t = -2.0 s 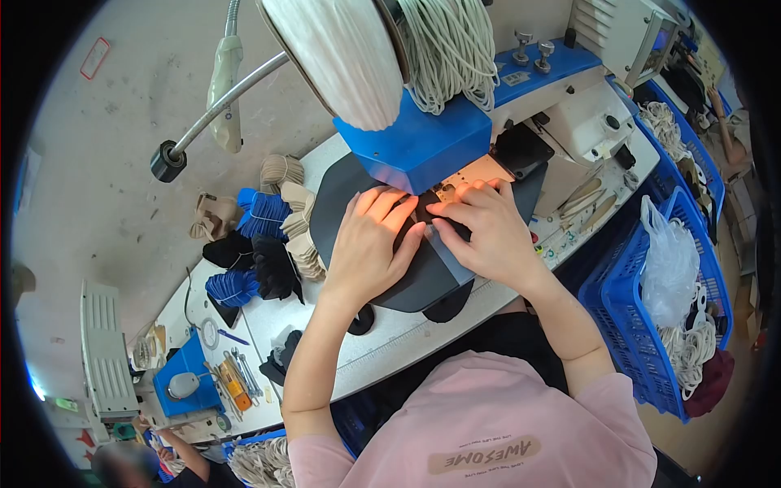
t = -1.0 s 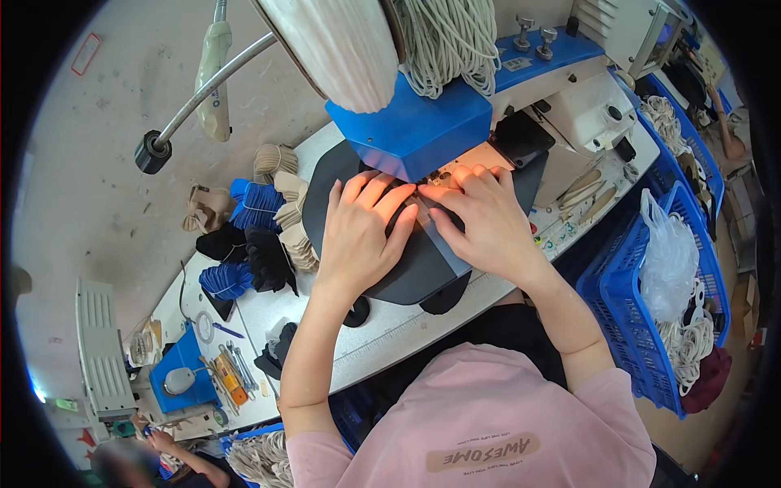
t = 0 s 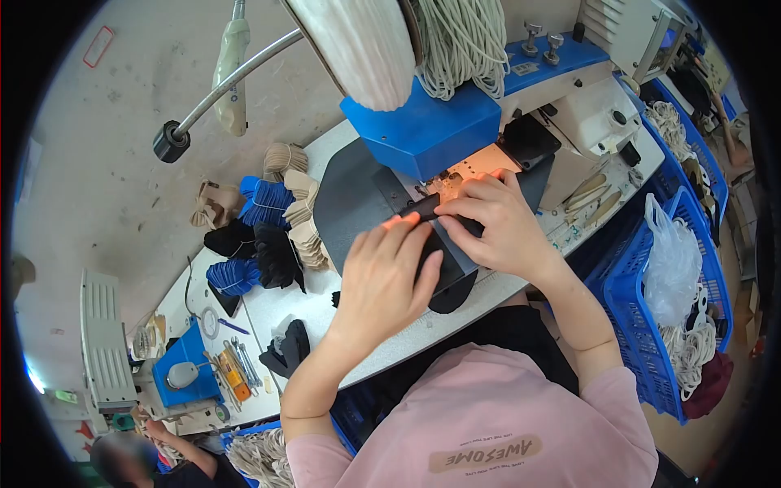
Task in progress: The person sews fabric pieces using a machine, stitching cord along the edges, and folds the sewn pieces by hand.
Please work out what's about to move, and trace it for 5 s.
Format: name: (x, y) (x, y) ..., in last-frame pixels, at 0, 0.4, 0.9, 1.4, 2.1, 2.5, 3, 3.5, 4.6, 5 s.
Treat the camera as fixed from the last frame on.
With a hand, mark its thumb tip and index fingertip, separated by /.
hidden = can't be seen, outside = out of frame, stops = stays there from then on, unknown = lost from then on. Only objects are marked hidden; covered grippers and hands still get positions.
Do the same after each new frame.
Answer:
black fabric piece: (421, 211) (437, 209) (437, 195) (440, 200) (435, 193) (431, 191) (419, 196) (382, 207) (341, 301) (332, 299)
left hand: (430, 253)/(425, 228) (435, 246)/(437, 221) (438, 245)/(439, 210) (441, 240)/(440, 209) (433, 231)/(433, 202) (430, 224)/(427, 202) (420, 213)/(416, 191) (392, 231)/(392, 202) (333, 309)/(326, 290) (334, 309)/(325, 293)
right hand: (449, 223)/(443, 212) (449, 213)/(452, 205) (452, 204)/(454, 197) (450, 199)/(447, 187) (446, 205)/(441, 193) (446, 206)/(440, 192) (445, 207)/(440, 192) (446, 209)/(443, 200) stops

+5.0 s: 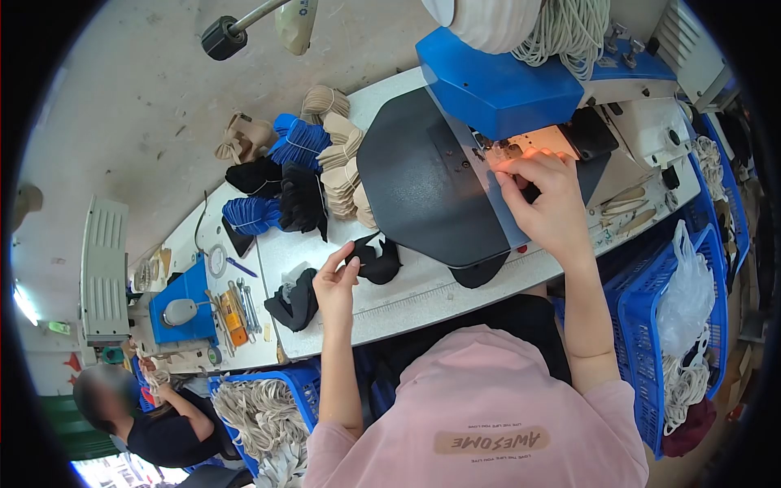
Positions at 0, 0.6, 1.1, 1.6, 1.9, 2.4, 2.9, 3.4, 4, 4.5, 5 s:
black fabric piece: (358, 251) (333, 260) (328, 267) (309, 296) stops
left hand: (358, 262)/(350, 244) (342, 272)/(324, 260) (338, 281)/(320, 269) (382, 277)/(382, 266) (395, 280)/(395, 269) (471, 282)/(470, 271) (481, 276)/(479, 271) (478, 259)/(477, 249) (472, 274)/(474, 262) (470, 273)/(470, 266) (472, 262)/(471, 256)
right hand: (503, 178)/(500, 168) (503, 177)/(501, 168) (502, 177)/(503, 169) (503, 178)/(502, 171) (504, 178)/(502, 169) (504, 177)/(503, 169) (505, 176)/(504, 167) (495, 288)/(493, 283) (493, 269)/(493, 263) (492, 276)/(486, 272) (493, 274)/(485, 268)

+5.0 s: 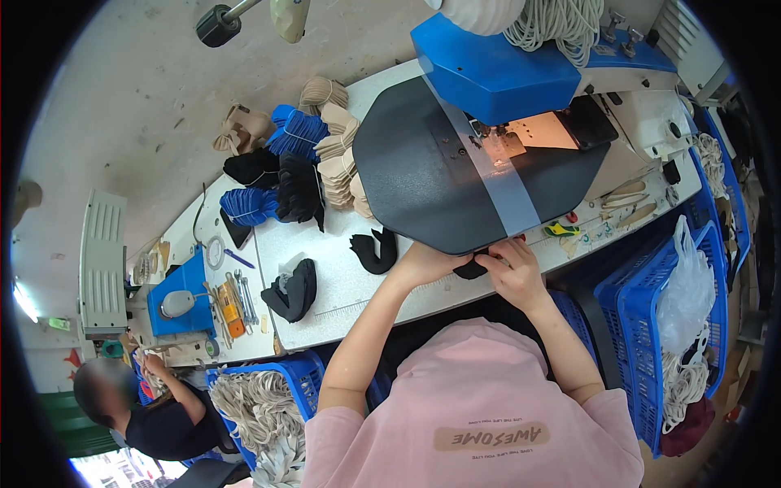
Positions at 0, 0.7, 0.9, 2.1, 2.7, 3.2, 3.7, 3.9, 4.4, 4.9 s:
left hand: (469, 252)/(469, 246) (469, 254)/(470, 247) (472, 254)/(470, 247) (469, 262)/(468, 255) stops

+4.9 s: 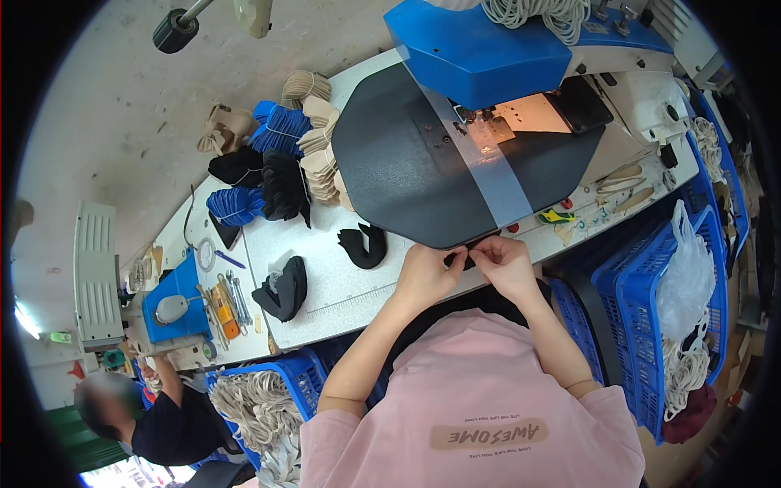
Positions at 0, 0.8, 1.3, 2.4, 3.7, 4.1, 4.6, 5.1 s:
black fabric piece: (466, 255) (464, 255) (457, 258) (460, 266) (439, 259) (413, 263) (290, 274) (292, 288)
black fabric piece: hidden hidden hidden hidden hidden hidden (470, 252) (446, 305)
left hand: (459, 256)/(461, 251) (462, 255)/(463, 245) (449, 260)/(446, 250) (451, 282)/(451, 273) (427, 259)/(422, 252) (412, 263)/(404, 248) (285, 279)/(272, 260) (424, 315)/(414, 271)
right hand: (472, 256)/(473, 257) (474, 244)/(477, 243) (464, 260)/(462, 250) (464, 278)/(468, 274) (470, 255)/(469, 251) (460, 243)/(457, 234) (486, 224)/(499, 215) (433, 317)/(434, 277)

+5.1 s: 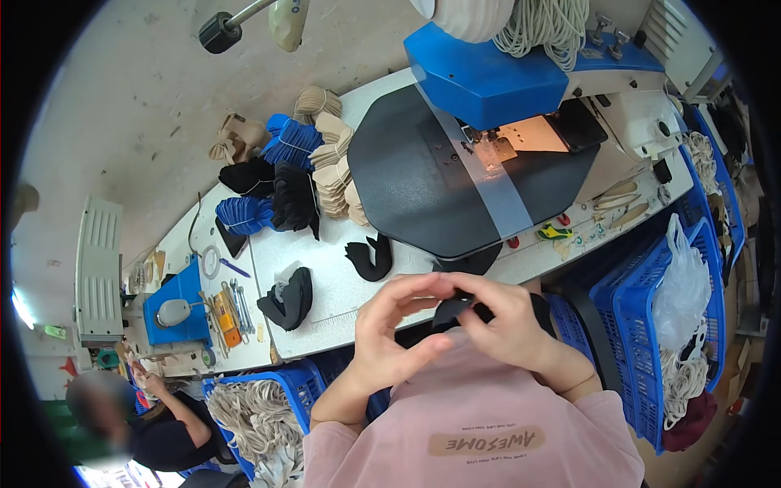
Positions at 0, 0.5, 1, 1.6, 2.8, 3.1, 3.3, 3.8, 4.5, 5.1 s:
black fabric piece: (454, 309) (480, 239) (507, 208) (494, 167) (487, 156) (491, 155) (491, 153) (491, 151) (494, 144) (495, 142)
left hand: (434, 318)/(425, 275) (449, 239)/(485, 220) (494, 224)/(508, 199) (488, 189)/(490, 163) (491, 176)/(482, 151) (491, 170)/(481, 147) (490, 169)/(477, 152) (486, 166)/(472, 152) (483, 166)/(471, 144) (485, 167)/(477, 146)
right hand: (441, 321)/(443, 283) (506, 282)/(502, 271) (545, 240)/(536, 232) (514, 188)/(509, 161) (513, 174)/(497, 145) (512, 167)/(503, 147) (519, 164)/(513, 150) (528, 160)/(520, 150) (526, 148)/(509, 140) (525, 148)/(508, 139)

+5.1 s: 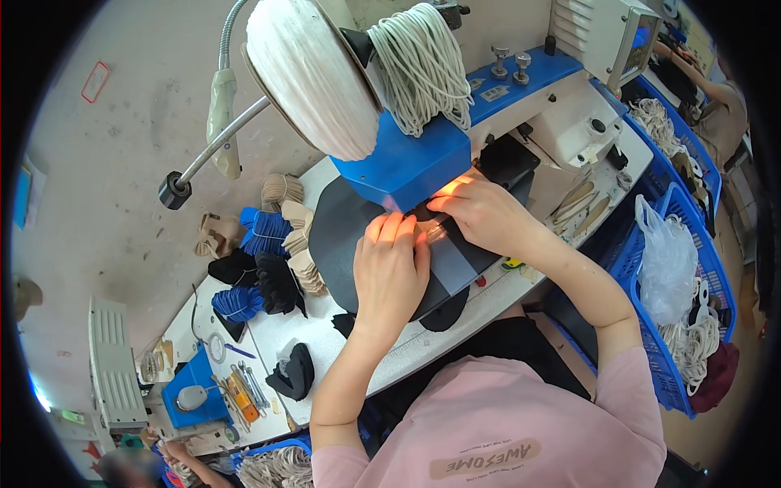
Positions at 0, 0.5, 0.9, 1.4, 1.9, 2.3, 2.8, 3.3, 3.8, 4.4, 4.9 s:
black fabric piece: (423, 212) (426, 212) (426, 212) (423, 220) (416, 223) (412, 224) (410, 225) (403, 220) (390, 233) (378, 241) (357, 256)
left hand: (419, 237)/(409, 221) (419, 237)/(408, 220) (419, 238)/(408, 221) (417, 239)/(409, 220) (411, 239)/(405, 222) (412, 243)/(406, 225) (405, 238)/(403, 219) (397, 232)/(394, 215) (404, 261)/(398, 240) (422, 283)/(412, 252) (366, 261)/(351, 249)
right hand: (452, 209)/(435, 206) (450, 209)/(440, 204) (452, 213)/(444, 207) (440, 240)/(431, 226) (441, 242)/(428, 224) (439, 244)/(424, 225) (437, 242)/(419, 222) (438, 240)/(421, 222) (438, 245)/(428, 226) (435, 247)/(441, 240) (423, 257)/(430, 248)

